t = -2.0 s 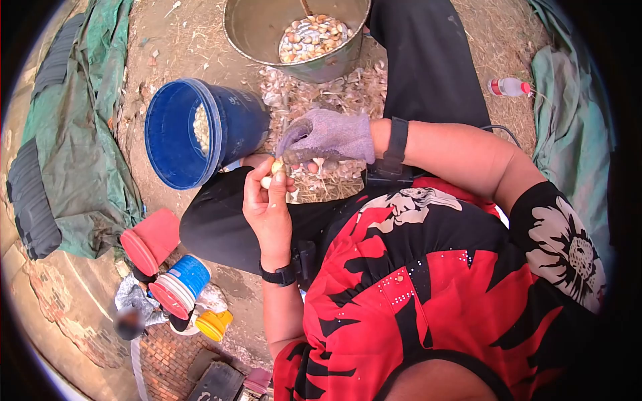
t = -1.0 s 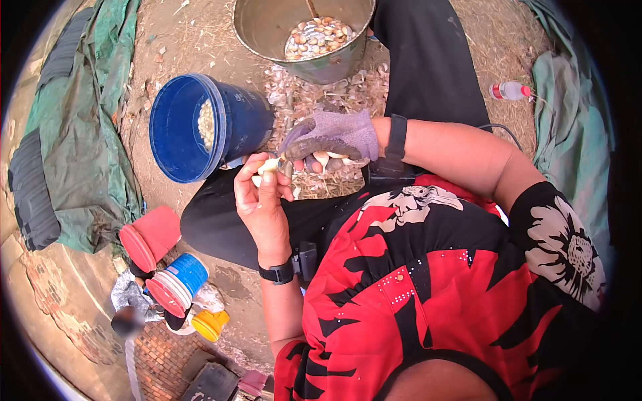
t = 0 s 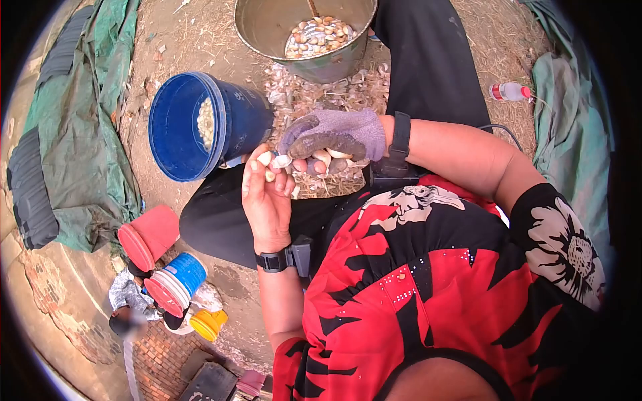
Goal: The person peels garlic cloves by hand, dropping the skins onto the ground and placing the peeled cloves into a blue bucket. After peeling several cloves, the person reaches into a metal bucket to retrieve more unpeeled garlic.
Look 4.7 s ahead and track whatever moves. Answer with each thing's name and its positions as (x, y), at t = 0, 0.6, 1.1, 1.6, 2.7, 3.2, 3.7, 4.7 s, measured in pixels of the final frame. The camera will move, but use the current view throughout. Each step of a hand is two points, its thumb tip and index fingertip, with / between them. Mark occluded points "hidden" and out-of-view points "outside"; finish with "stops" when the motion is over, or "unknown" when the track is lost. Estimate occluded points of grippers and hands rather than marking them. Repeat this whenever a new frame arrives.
garlic clove: (265, 158) (272, 150) (279, 142) (283, 158) (280, 163) (283, 161) (281, 162) (277, 155)
peeled garlic clove: (269, 175) (304, 158) (264, 164) (270, 182) (272, 175) (276, 175) (273, 176) (266, 168)
left hand: (250, 162)/(266, 144) (313, 146)/(306, 137) (276, 152)/(277, 139) (285, 170)/(277, 158) (283, 165)/(278, 153) (291, 165)/(282, 152) (286, 164)/(282, 157) (275, 159)/(274, 146)
right hand: (294, 152)/(289, 163) (285, 120)/(305, 154) (291, 125)/(289, 145) (293, 147)/(289, 154) (294, 150)/(296, 158) (295, 152)/(293, 159) (293, 147)/(289, 156) (296, 147)/(289, 152)

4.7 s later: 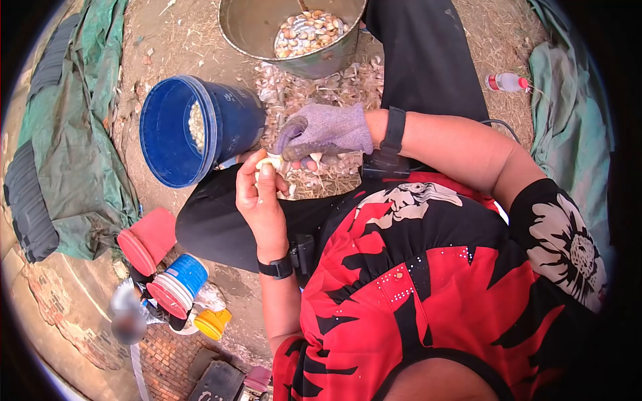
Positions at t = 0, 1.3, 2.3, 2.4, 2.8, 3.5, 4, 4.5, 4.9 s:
garlic clove: (269, 162) (154, 137) hidden hidden hidden hidden hidden hidden hidden
peeled garlic clove: (258, 176) (152, 145) hidden hidden hidden hidden hidden hidden hidden
handful of unpeeled garlic cloves: (317, 156) (310, 122) (310, 110) (306, 113) (312, 137) (316, 145) hidden hidden hidden
garlic clove: hidden hidden (297, 130) (275, 134) (268, 144) (272, 146) (279, 149) (275, 160) (264, 162)
left hand: (266, 167)/(266, 153) (163, 131)/(155, 128) (295, 144)/(291, 127) (276, 149)/(272, 133) (268, 157)/(258, 141) (268, 163)/(265, 150) (277, 166)/(276, 152) (277, 166)/(266, 153) (265, 165)/(258, 156)
right hand: (287, 154)/(281, 157) (288, 99)/(288, 113) (293, 109)/(286, 105) (289, 107)/(284, 113) (285, 126)/(280, 140) (283, 142)/(285, 151) (287, 147)/(289, 155) (284, 150)/(287, 160) (283, 149)/(280, 153)

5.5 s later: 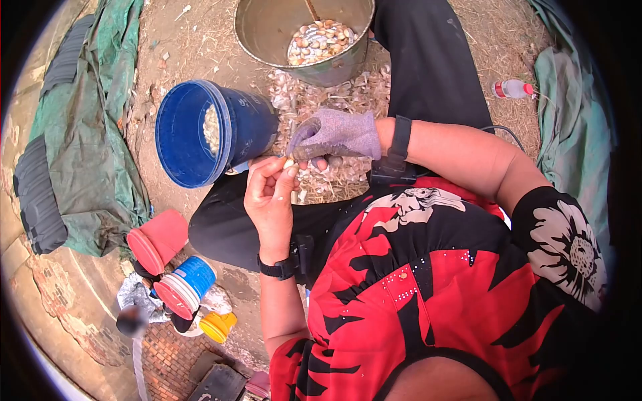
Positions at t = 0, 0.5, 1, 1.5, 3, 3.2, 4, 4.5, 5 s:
garlic clove: (289, 163) (291, 161) (264, 163) (280, 157) (276, 171) (280, 171) (294, 175) (277, 176) hidden
garlic clove: hidden hidden hidden hidden (273, 150) (277, 150) (293, 154) (282, 147) (278, 160)
left hand: (293, 170)/(286, 160) (294, 166)/(288, 158) (259, 169)/(250, 159) (278, 162)/(272, 153) (269, 155)/(279, 152) (271, 156)/(281, 153) (288, 160)/(288, 159) (281, 153)/(285, 142) (280, 164)/(285, 156)
right hand: (299, 156)/(293, 160) (297, 152)/(296, 159) (299, 156)/(300, 162) (297, 154)/(295, 160) (292, 136)/(291, 144) (292, 141)/(288, 149) (301, 155)/(301, 149) (293, 143)/(294, 151) (296, 148)/(293, 150)

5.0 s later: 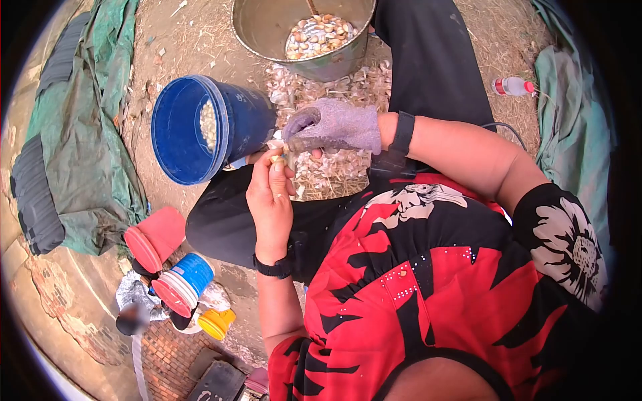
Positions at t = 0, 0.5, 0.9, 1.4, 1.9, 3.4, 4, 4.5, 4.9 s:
garlic clove: (276, 157) (298, 165) (288, 159) (267, 170) (282, 160) (282, 163) (277, 170) stops
garlic clove: hidden hidden hidden hidden hidden (293, 141) (286, 149) (288, 160) (290, 150)
left hand: (279, 162)/(283, 153) (299, 169)/(294, 165) (293, 166)/(287, 153) (262, 179)/(257, 172) (280, 165)/(276, 161) (297, 149)/(290, 136) (291, 158)/(279, 149) (286, 170)/(283, 153) (290, 159)/(286, 145)
right hand: (295, 144)/(292, 147) (308, 159)/(308, 162) (298, 149)/(298, 159) (299, 154)/(294, 156) (296, 152)/(289, 155) (302, 151)/(282, 132) (291, 144)/(287, 148) (298, 153)/(295, 158) (296, 142)/(297, 148)

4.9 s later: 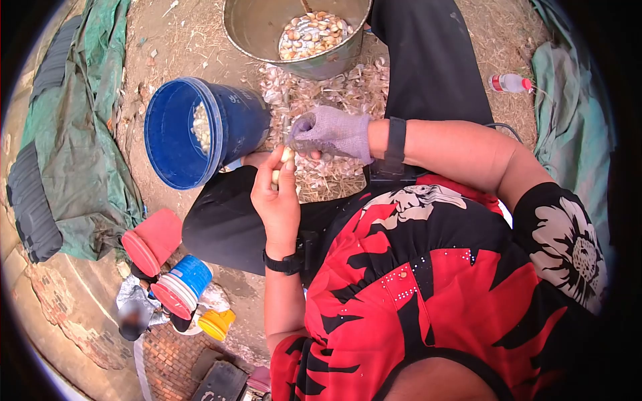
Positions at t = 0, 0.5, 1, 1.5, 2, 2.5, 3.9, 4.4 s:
garlic clove: (276, 176) (267, 183) (269, 185) (271, 186) (273, 189) (281, 183) (278, 181) (272, 185)
garlic clove: (287, 154) (276, 169) (289, 169) (282, 174) (280, 173) (283, 169) (284, 163) (273, 159)
left hand: (287, 163)/(282, 149) (279, 173)/(278, 160) (293, 174)/(285, 157) (284, 178)/(278, 161) (281, 180)/(272, 171) (289, 175)/(276, 166) (288, 171)/(277, 163) (269, 172)/(266, 149)
right hand: (292, 146)/(293, 151) (297, 153)/(300, 153) (298, 160)/(293, 163) (292, 152)/(291, 164) (291, 159)/(285, 162) (298, 165)/(291, 155) (292, 154)/(287, 158) (297, 147)/(286, 157)

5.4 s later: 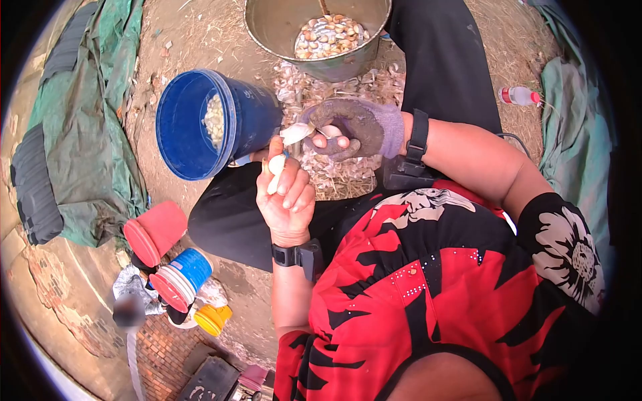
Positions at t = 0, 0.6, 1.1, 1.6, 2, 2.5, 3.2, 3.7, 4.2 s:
handful of unpeeled garlic cloves: (330, 131) hidden hidden (317, 136) hidden hidden hidden hidden hidden
garlic clove: (273, 185) (289, 174) (203, 168) hidden hidden hidden hidden hidden hidden
garlic clove: (277, 164) (288, 151) (197, 151) hidden hidden hidden hidden hidden hidden
garlic clove: hidden hidden hidden (293, 145) (314, 130) (298, 132) (279, 139) (294, 138) (299, 144)
left hand: (265, 164)/(276, 141) (273, 156)/(285, 139) (183, 151)/(196, 138) (198, 123)/(195, 117) (322, 139)/(312, 132) (302, 140)/(297, 132) (282, 155)/(276, 132) (294, 152)/(290, 135) (296, 155)/(295, 141)
right hand: (315, 114)/(314, 135) (301, 147)/(297, 151) (297, 146)/(307, 157) (306, 112)/(298, 130) (312, 111)/(294, 121) (306, 125)/(304, 123) (290, 146)/(291, 135) (303, 136)/(303, 136) (311, 134)/(312, 139)

